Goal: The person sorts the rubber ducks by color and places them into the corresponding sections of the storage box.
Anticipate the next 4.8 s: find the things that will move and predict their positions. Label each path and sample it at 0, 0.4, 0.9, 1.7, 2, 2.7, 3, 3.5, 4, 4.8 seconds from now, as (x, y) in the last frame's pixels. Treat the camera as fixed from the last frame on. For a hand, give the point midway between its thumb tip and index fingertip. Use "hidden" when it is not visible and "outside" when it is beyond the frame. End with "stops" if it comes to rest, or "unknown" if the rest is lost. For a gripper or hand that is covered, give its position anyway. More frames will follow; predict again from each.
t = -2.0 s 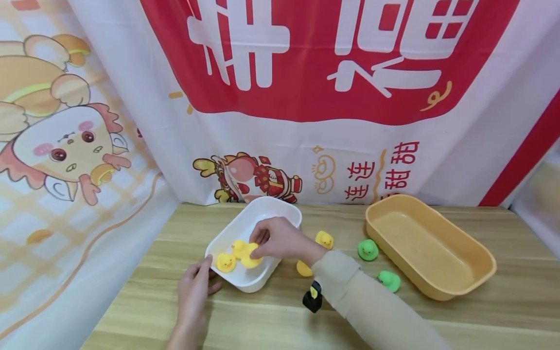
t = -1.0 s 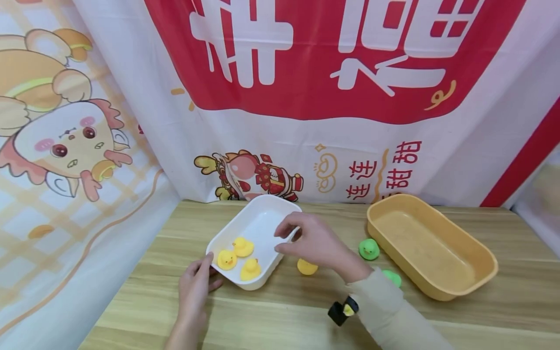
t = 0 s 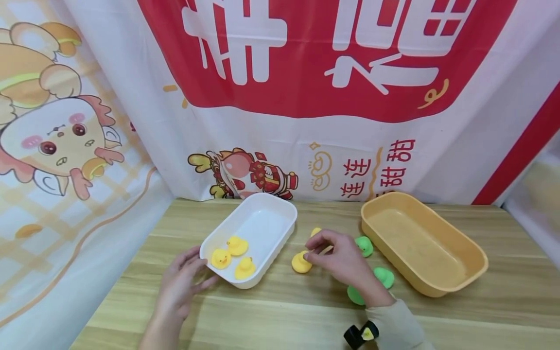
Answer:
white plastic tray: (249, 238) (250, 238) (251, 238) (251, 238) (250, 238) (256, 238) (256, 238) (256, 238) (256, 238) (265, 239)
yellow rubber duck: (301, 262) (301, 262) (301, 262) (300, 264) (299, 264) (296, 263) (297, 255) (297, 250) (294, 258) (290, 263)
left hand: (201, 252) (203, 252) (200, 250) (203, 250) (204, 250) (210, 251) (210, 250) (210, 250) (213, 250) (222, 250)
right hand: (302, 249) (301, 251) (300, 253) (296, 259) (295, 260) (294, 259) (295, 252) (295, 246) (293, 254) (288, 256)

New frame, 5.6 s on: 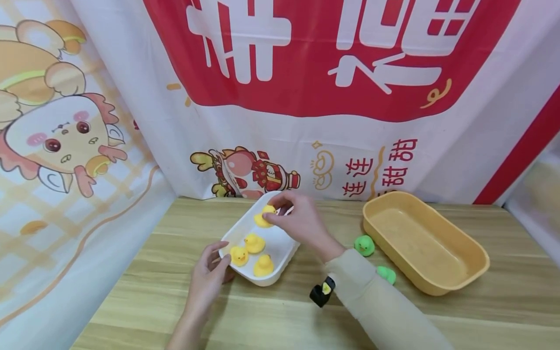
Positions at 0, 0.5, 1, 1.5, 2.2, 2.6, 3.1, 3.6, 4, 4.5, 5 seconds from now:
yellow rubber duck: (265, 217) (274, 244) (273, 251) stops
right hand: (262, 211) (268, 239) (269, 246) (268, 243) (305, 228) (317, 229) (317, 223) (313, 234) (316, 236) (314, 230) (311, 229)

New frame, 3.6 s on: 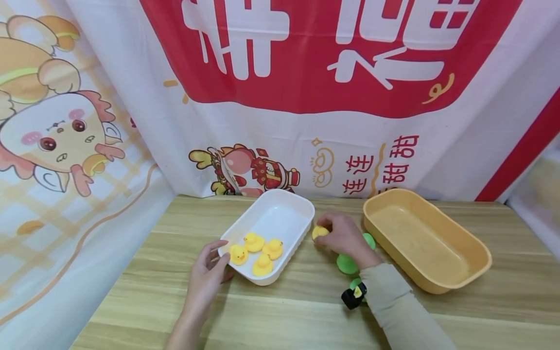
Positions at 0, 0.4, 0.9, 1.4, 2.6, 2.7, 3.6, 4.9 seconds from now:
yellow rubber duck: (320, 233) (321, 233) (319, 228) (316, 239) (306, 254) (307, 251) (313, 246) (317, 231)
right hand: (312, 232) (315, 234) (313, 229) (311, 227) (300, 247) (302, 243) (308, 244) (314, 227)

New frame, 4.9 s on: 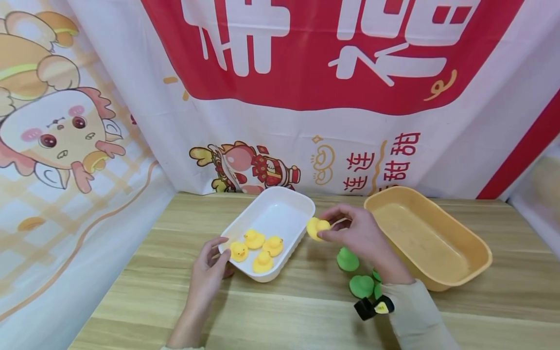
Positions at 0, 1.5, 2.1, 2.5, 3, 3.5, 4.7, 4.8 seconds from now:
yellow rubber duck: (318, 228) (282, 223) stops
right hand: (314, 225) (277, 222) (275, 208) (298, 195) (415, 207) (448, 228) (457, 231) (457, 231)

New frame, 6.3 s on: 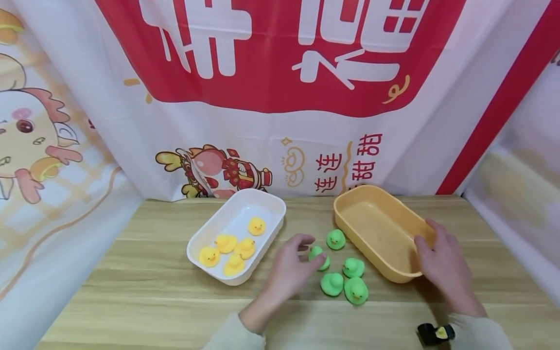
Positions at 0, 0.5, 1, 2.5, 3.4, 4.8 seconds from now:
green rubber duck: (319, 258) (321, 259) (321, 259) (322, 250) (326, 229) (395, 253)
left hand: (316, 247) (315, 252) (317, 253) (317, 245) (321, 223) (385, 248)
right hand: (420, 225) (424, 225) (436, 225) (430, 230) stops

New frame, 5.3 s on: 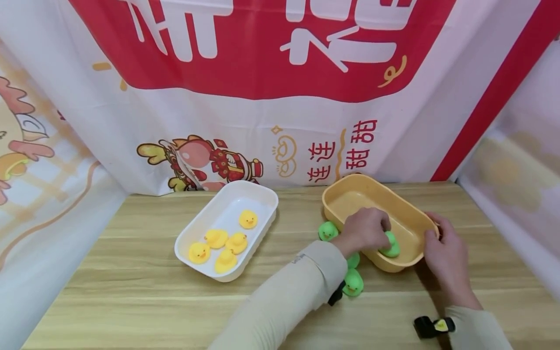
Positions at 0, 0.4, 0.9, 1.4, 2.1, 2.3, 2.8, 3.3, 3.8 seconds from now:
left hand: (383, 240) (390, 234) (387, 221) (384, 220) (372, 229) (363, 229) (325, 232) stops

